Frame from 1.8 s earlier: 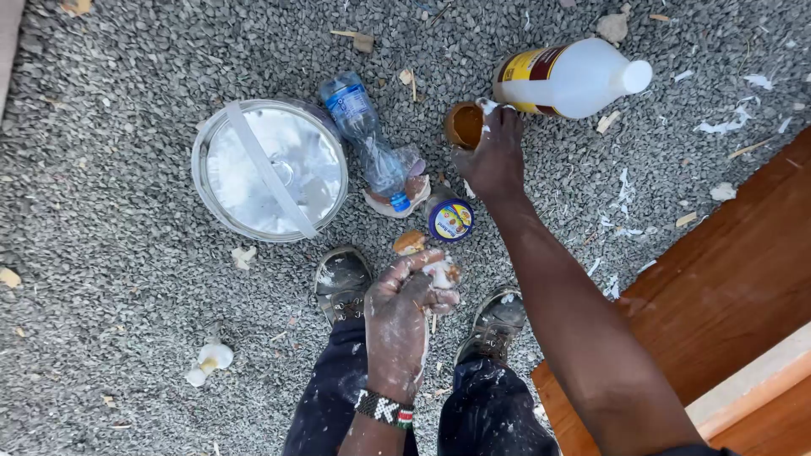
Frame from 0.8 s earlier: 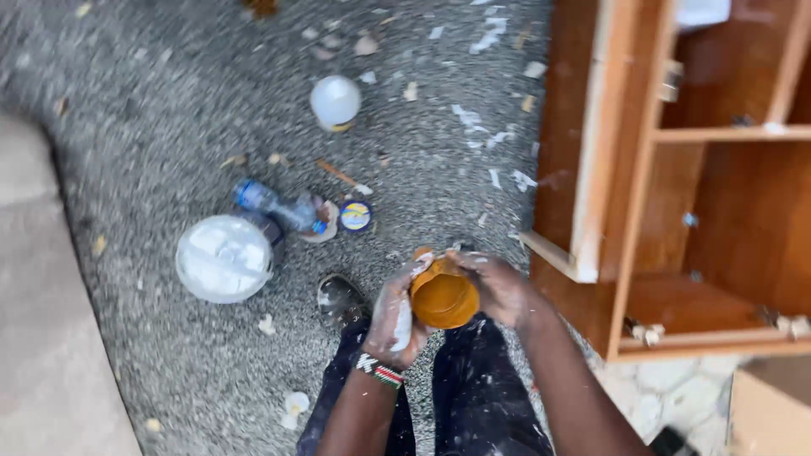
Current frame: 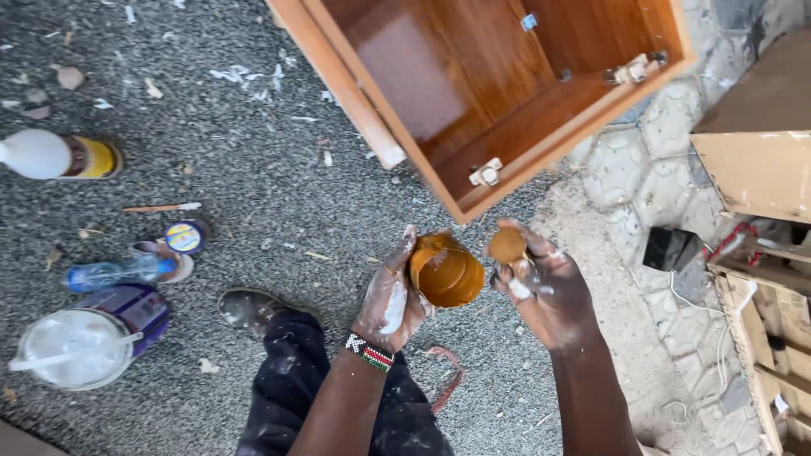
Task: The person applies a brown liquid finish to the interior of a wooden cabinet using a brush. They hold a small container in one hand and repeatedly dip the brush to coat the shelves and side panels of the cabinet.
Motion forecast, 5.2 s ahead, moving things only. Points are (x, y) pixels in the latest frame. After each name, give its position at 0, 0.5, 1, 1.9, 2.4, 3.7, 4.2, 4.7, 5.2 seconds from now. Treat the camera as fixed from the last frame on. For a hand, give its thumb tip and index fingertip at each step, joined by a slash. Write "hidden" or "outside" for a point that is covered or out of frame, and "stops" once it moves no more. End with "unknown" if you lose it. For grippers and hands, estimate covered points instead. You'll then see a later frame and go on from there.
small cup of brown stain: (446, 271) (512, 266) (532, 260) (537, 253) (543, 263) (432, 204) (431, 195) (441, 202) (462, 194)
small yellow-handled brush: (514, 256) (578, 278) (552, 265) (548, 274) (556, 293) (468, 228) (484, 218) (594, 122) (491, 241)
left hand: (418, 229)/(444, 229) (471, 233)/(506, 230) (498, 226)/(528, 225) (506, 217)/(524, 217) (524, 225)/(539, 226) (406, 173)/(424, 173) (405, 163)/(425, 165) (416, 168)/(435, 171) (436, 161)/(455, 166)
right hand: (511, 263)/(502, 225) (575, 285)/(584, 271) (556, 277)/(551, 270) (564, 278)/(555, 263) (566, 280)/(548, 279) (467, 238)/(470, 234) (478, 226)/(487, 217) (597, 122)/(602, 121) (492, 256)/(500, 247)

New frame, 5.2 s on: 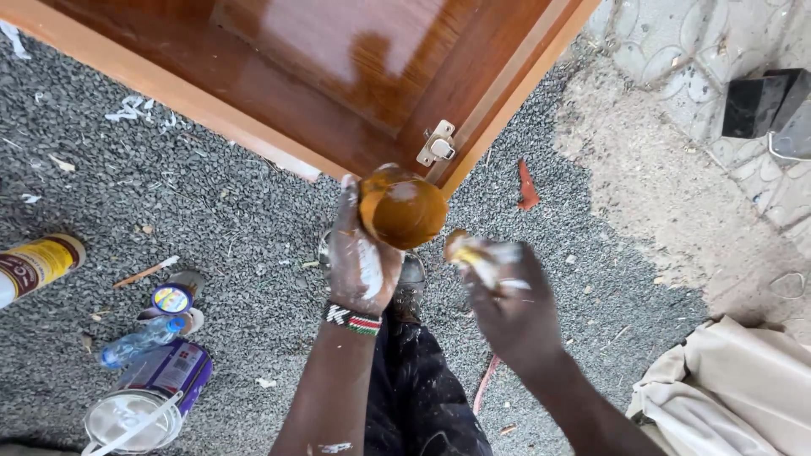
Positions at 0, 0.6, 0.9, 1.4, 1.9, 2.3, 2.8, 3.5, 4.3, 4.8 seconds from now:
small cup of brown stain: (403, 209) (475, 220) (483, 219) (505, 216) (538, 200) (488, 167) (432, 124) (399, 127) (461, 130) (483, 78)
small yellow-handled brush: (465, 252) (488, 227) (505, 233) (528, 253) (568, 233) (606, 187) (566, 85) (592, 14) outside (521, 109)
left hand: (348, 185)/(386, 169) (435, 186)/(474, 181) (445, 181)/(461, 175) (469, 173)/(483, 172) (511, 147)/(531, 157) (436, 125)/(473, 129) (373, 84)/(412, 78) (341, 98)/(374, 87) (408, 88)/(443, 87) (432, 39)/(460, 36)
right hand: (469, 274)/(479, 256) (499, 236)/(493, 223) (514, 231)/(507, 224) (547, 237)/(524, 232) (587, 232)/(560, 220) (632, 175)/(604, 158) (558, 87)/(566, 77) outside (600, 15)/outside (538, 119)/(530, 96)

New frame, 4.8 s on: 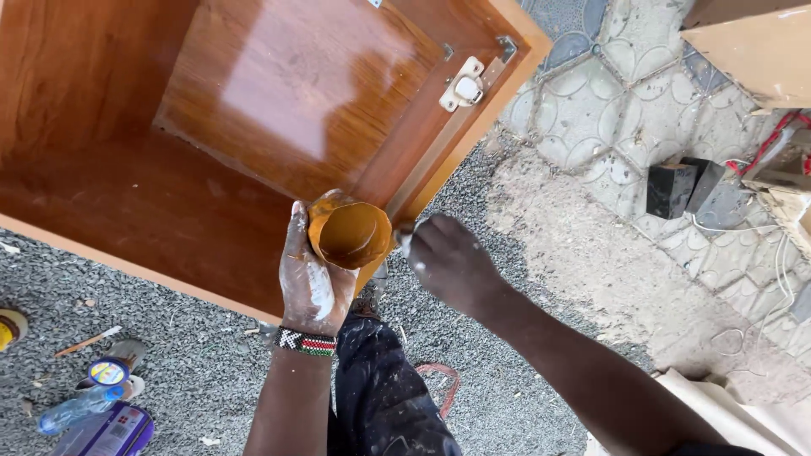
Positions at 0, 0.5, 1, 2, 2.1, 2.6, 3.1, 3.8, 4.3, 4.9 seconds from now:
small cup of brown stain: (350, 233) (364, 227) (398, 228) (396, 219) (393, 221) (310, 226) (228, 320) (293, 370) stops
small yellow-handled brush: (404, 238) (555, 42) (546, 40) outside (526, 17) (466, 151) (337, 306) (280, 414) (286, 401) (313, 401)
left hand: (297, 210)/(332, 195) (314, 201)/(346, 188) (343, 196)/(382, 185) (337, 190)/(373, 175) (337, 190)/(369, 177) (255, 203)/(282, 190) (172, 297)/(205, 287) (241, 342)/(293, 331) (263, 335)/(294, 322) (250, 329)/(280, 322)
right hand: (423, 244)/(408, 231) (542, 60)/(585, 47) (544, 86)/(547, 49) outside (516, 28)/(515, 18) (458, 157)/(468, 146) (330, 317)/(333, 309) (289, 434)/(293, 412) (286, 411)/(289, 390) (322, 401)/(320, 383)

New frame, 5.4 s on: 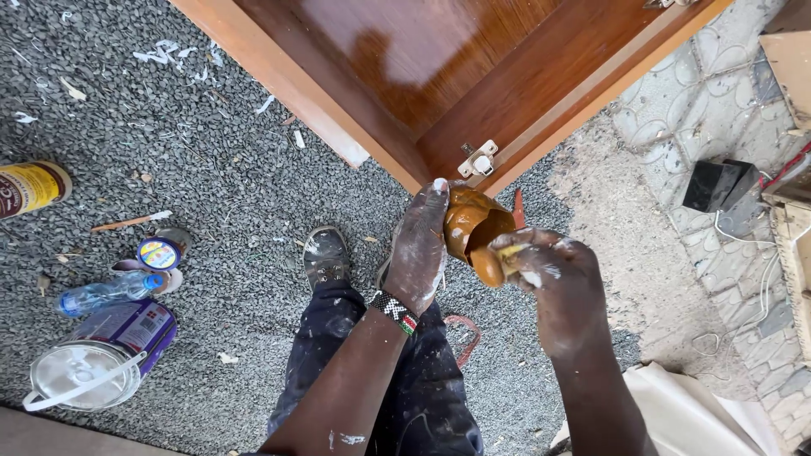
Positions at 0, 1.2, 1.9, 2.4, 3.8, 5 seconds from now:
small cup of brown stain: (476, 224) (316, 212) (266, 206) (355, 214) (529, 173) (614, 179)
small yellow-handled brush: (499, 261) (457, 229) (370, 147) (511, 184) hidden (646, 185)
left hand: (445, 177)/(465, 183) (266, 187)/(294, 183) (217, 185)/(247, 179) (312, 180)/(338, 178) (493, 132)/(517, 131) (580, 138)/(610, 144)
right hand: (513, 254)/(496, 240) (447, 230)/(462, 221) (364, 162)/(368, 147) (505, 193)/(520, 191) unknown

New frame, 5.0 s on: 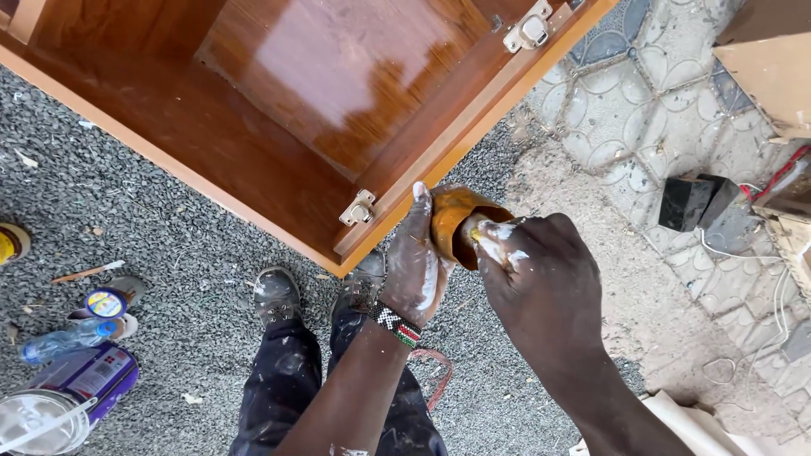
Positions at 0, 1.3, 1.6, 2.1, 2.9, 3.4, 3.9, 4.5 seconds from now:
small cup of brown stain: (464, 225) (487, 219) (499, 217) (480, 171) (456, 105) (450, 96) (460, 97) (459, 108)
small yellow-handled brush: (476, 234) (501, 276) (514, 261) (488, 233) (563, 61) outside (634, 1) outside
left hand: (416, 189)/(465, 189) (444, 175)/(482, 184) (455, 169)/(487, 173) (435, 112)/(471, 125) (416, 54)/(444, 64) (406, 47)/(435, 55) (415, 47)/(445, 56) (418, 58)/(448, 64)
right hand: (485, 243)/(494, 248) (509, 275)/(496, 266) (509, 264)/(507, 259) (486, 250)/(497, 227) (565, 80)/(572, 62) outside outside outside

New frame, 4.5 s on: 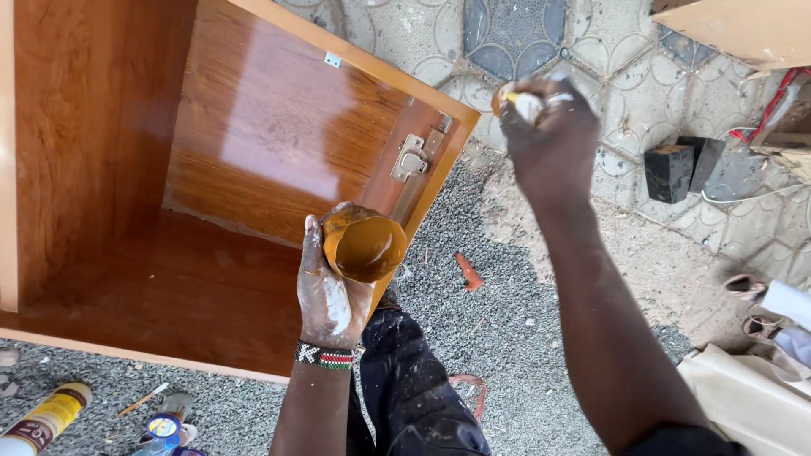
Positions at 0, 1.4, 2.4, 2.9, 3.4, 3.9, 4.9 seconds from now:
small cup of brown stain: (364, 244) (352, 263) (329, 292) (327, 342) (370, 400) (365, 412) (406, 437)
small yellow-handled brush: (511, 98) (511, 117) (500, 122) (438, 284) outside (368, 444) outside
left hand: (310, 223)/(344, 207) (289, 236)/(330, 232) (271, 267)/(306, 261) (264, 329)/(303, 314) (326, 381)/(350, 367) (332, 384)/(350, 374) (368, 400)/(388, 393)
right hand: (498, 96)/(515, 88) (515, 120)/(523, 112) (501, 127)/(507, 121) (435, 297)/(444, 278) outside (366, 455)/(374, 443) outside

